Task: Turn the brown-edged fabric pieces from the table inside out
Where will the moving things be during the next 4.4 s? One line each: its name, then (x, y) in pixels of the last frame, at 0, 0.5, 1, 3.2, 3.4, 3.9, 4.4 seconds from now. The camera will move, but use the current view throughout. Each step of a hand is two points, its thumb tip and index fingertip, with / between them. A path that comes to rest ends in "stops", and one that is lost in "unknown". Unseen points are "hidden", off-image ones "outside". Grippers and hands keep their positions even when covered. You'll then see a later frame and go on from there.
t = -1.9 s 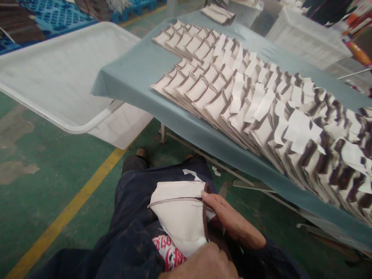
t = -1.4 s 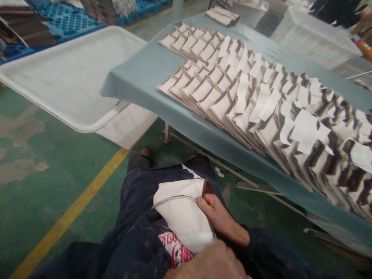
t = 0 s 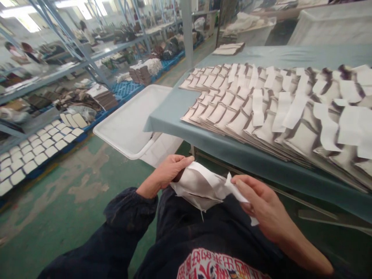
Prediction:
cream fabric piece with brown edge: (196, 188) (198, 169) (190, 170) (120, 91) (143, 115) stops
white paper strips: (239, 194) (213, 196) (187, 184) (199, 171) (213, 159) (239, 159) (231, 126)
left hand: (196, 158)/(185, 170) (182, 146)/(183, 153) (175, 150)/(177, 155) (125, 99)/(127, 106) (165, 141)/(167, 148) (219, 181)/(222, 183) (214, 163)/(213, 172)
right hand: (230, 182)/(227, 188) (197, 191)/(199, 180) (191, 184)/(193, 185) (208, 177)/(211, 195) (215, 166)/(219, 185) (230, 155)/(230, 173) (232, 134)/(237, 149)

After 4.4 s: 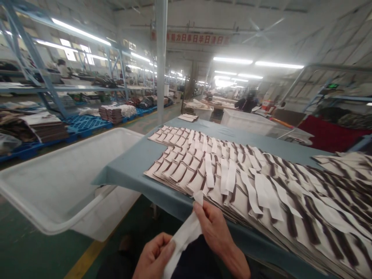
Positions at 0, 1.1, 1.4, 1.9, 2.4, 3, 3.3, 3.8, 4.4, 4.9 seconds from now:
cream fabric piece with brown edge: (153, 170) (153, 170) (153, 170) (153, 171) (148, 172) (57, 190) (102, 256) outside outside outside
white paper strips: (185, 234) (180, 172) (181, 179) stops
left hand: (176, 242)/(176, 254) (177, 181)/(177, 187) (158, 188)/(158, 191) (154, 171)/(149, 179) (141, 170)/(140, 175) (57, 177)/(58, 190) (95, 229)/(99, 242) outside outside outside
right hand: (193, 203)/(199, 219) (194, 150)/(199, 158) (194, 157)/(197, 160) (161, 177)/(162, 175) (162, 177)/(162, 177) (155, 173)/(162, 171) (156, 272)/(163, 243) outside outside outside

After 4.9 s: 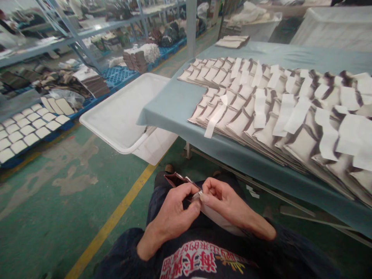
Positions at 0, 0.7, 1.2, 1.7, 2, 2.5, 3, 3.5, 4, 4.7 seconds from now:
cream fabric piece with brown edge: (196, 198) (196, 200) (190, 203) (192, 206) (198, 208) (194, 208) (199, 196) (195, 203) (201, 202) (200, 202)
white paper strips: hidden hidden hidden (194, 196) (222, 212) (221, 191) (206, 202) (212, 202) (210, 201) (211, 196)
left hand: (200, 199)/(200, 205) (202, 196)/(200, 204) (191, 192)/(189, 204) (182, 186)/(193, 205) (193, 189)/(191, 198) (204, 201)/(212, 203) (227, 219)/(222, 186) (213, 201)/(223, 200) (220, 213)/(222, 226) (217, 213)/(214, 229)
right hand: (197, 196)/(206, 198) (199, 196)/(204, 201) (191, 198)/(195, 205) (194, 199)/(200, 207) (219, 176)/(214, 192) (232, 153)/(227, 172) (236, 179)/(232, 200) (228, 197)/(227, 207) (219, 198)/(217, 206) (208, 184)/(214, 198)

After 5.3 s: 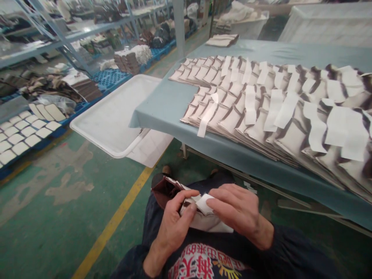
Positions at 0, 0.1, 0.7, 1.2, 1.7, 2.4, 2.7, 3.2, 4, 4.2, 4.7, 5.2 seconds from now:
cream fabric piece with brown edge: (189, 205) (189, 204) (189, 210) (189, 213) (192, 212) (198, 217) (193, 215) (194, 214) (198, 216) stops
white paper strips: (205, 203) (203, 203) (194, 200) (200, 200) (230, 179) (214, 196) (206, 201) (202, 201) (209, 208) (209, 210) (206, 205) (201, 202)
left hand: (194, 203)/(197, 196) (192, 203)/(195, 194) (197, 202)/(192, 218) (191, 204)/(189, 218) (191, 194)/(192, 203) (204, 204)/(209, 186) (203, 200)/(212, 200) (209, 212)/(209, 228) (208, 200)/(207, 200) (205, 198)/(202, 207) (198, 195)/(196, 204) (190, 192)/(190, 200)
right hand: (209, 206)/(202, 207) (208, 207)/(201, 208) (204, 198)/(198, 203) (207, 198)/(201, 202) (228, 163)/(228, 170) (220, 169)/(227, 182) (210, 182)/(212, 190) (199, 201)/(198, 205) (205, 195)/(202, 197) (203, 196)/(202, 198) (204, 191)/(205, 196) (197, 199)/(202, 207)

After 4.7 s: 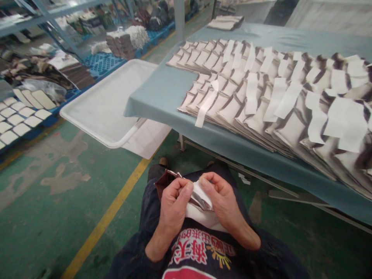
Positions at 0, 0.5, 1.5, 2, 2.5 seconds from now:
cream fabric piece with brown edge: (192, 205) (192, 205) (189, 201) (171, 182) (193, 199)
white paper strips: (202, 194) (196, 191) (197, 194) (191, 187) (199, 183)
left hand: (194, 184)/(192, 193) (186, 181)/(185, 189) (192, 181)/(188, 190) unknown
right hand: (200, 180)/(200, 185) (193, 188)/(197, 196) (192, 188)/(198, 197) (192, 191)/(197, 194) (198, 180)/(201, 188)

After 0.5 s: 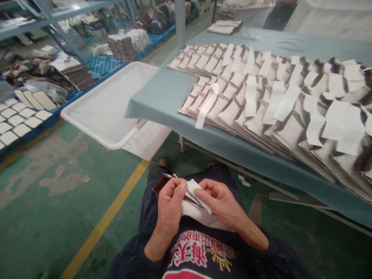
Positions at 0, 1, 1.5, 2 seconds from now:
cream fabric piece with brown edge: (192, 206) (190, 203) (172, 184) (193, 200)
white paper strips: (196, 192) (198, 196) (191, 188) (199, 185)
right hand: (193, 190)/(198, 197) (193, 190)/(198, 198) (192, 192)/(197, 196) (198, 182)/(201, 189)

